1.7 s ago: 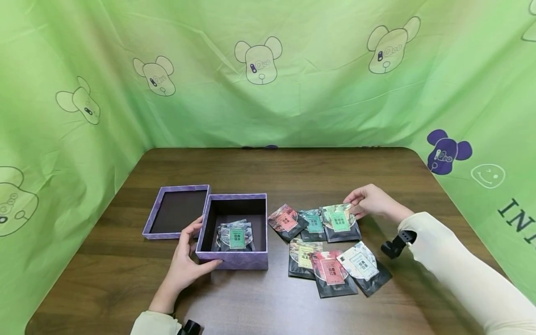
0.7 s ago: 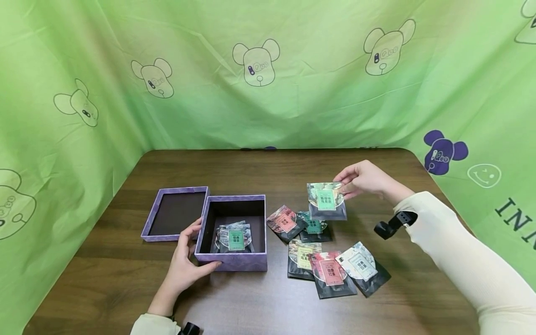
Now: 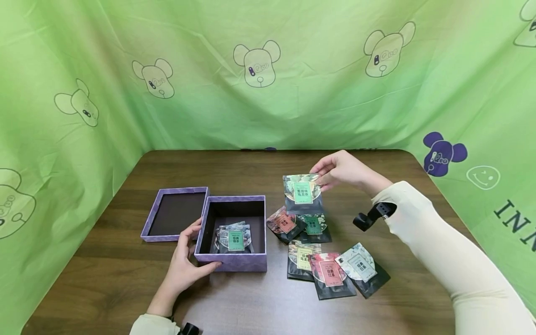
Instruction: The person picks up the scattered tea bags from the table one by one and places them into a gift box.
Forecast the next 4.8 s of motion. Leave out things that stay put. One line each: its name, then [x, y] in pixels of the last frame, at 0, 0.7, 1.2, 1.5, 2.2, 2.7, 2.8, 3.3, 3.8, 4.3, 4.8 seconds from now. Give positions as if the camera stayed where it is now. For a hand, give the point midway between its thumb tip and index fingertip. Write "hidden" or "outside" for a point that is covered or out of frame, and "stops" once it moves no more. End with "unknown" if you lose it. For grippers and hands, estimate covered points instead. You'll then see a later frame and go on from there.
light green tea bag: [302, 194] [268, 199] [246, 220] [238, 227] [238, 242] stops
right hand: [328, 179] [293, 183] [272, 203] [266, 213] [262, 214] [286, 204] [294, 202] [324, 208] [331, 217] [330, 225] [339, 218]

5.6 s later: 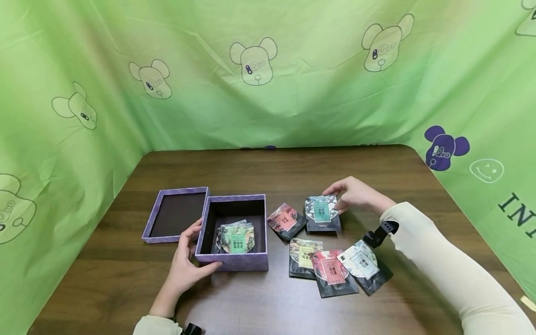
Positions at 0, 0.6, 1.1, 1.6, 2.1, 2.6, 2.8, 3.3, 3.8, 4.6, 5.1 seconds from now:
teal tea bag: [322, 213] [312, 196] [292, 189] [264, 197] [244, 211] [233, 228] [230, 243] stops
right hand: [344, 203] [337, 185] [318, 178] [288, 185] [268, 197] [255, 212] [253, 215] [256, 207] [282, 190] [302, 221] [307, 219]

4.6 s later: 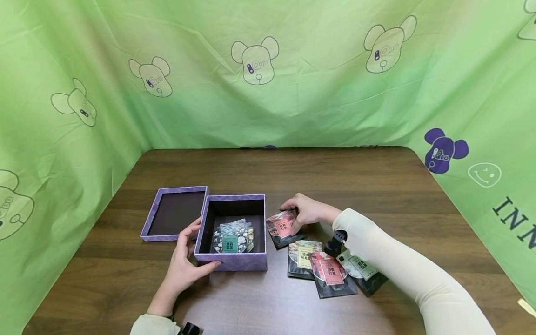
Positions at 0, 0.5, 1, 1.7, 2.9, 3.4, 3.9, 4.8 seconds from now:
coral red tea bag: [285, 228] [287, 228] [291, 223] [292, 205] [246, 216] [236, 235] [236, 242] [236, 242]
right hand: [301, 222] [306, 219] [312, 209] [316, 191] [274, 200] [258, 218] [261, 217] [334, 224]

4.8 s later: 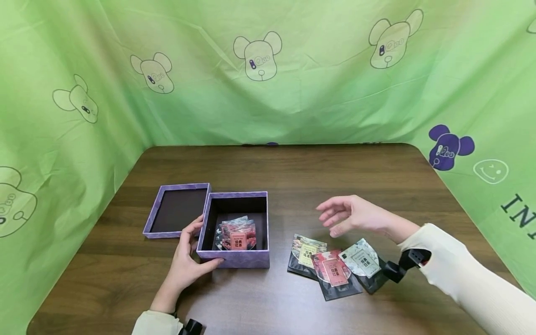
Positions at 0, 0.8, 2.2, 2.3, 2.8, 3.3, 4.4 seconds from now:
white tea bag: [366, 264] [367, 264] [365, 243] [361, 236] [339, 220] [307, 211] [238, 221]
right hand: [338, 222] [374, 256] [386, 228] [383, 222] [365, 207] [331, 196] [266, 207]

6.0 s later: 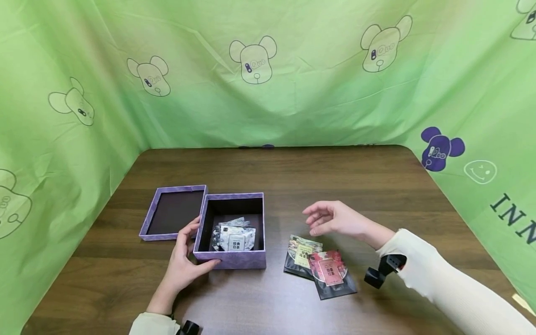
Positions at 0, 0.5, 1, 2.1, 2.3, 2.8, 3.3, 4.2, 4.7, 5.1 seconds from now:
pink-red tea bag: [331, 274] [331, 274] [332, 274] [326, 246] [316, 238] [295, 221] [265, 213] [234, 230] [246, 240] [246, 240]
right hand: [322, 224] [341, 252] [345, 265] [346, 229] [337, 221] [316, 203] [287, 195] [257, 216] [257, 218] [270, 217]

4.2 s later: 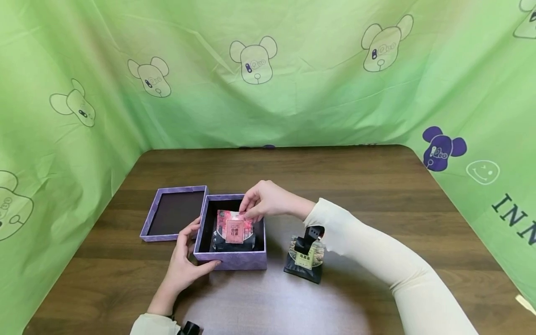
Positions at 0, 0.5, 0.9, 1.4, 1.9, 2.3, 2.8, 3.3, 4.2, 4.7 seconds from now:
pink-red tea bag: [234, 231] [246, 241] stops
yellow tea bag: [304, 260] [304, 260] [304, 260] [304, 260] [303, 259] [303, 259] [305, 260] [306, 260] [303, 235] [285, 221]
right hand: [257, 217] [257, 219] [269, 218] [305, 239] [322, 256] [328, 260] [328, 262] [334, 246] [332, 220] [314, 205]

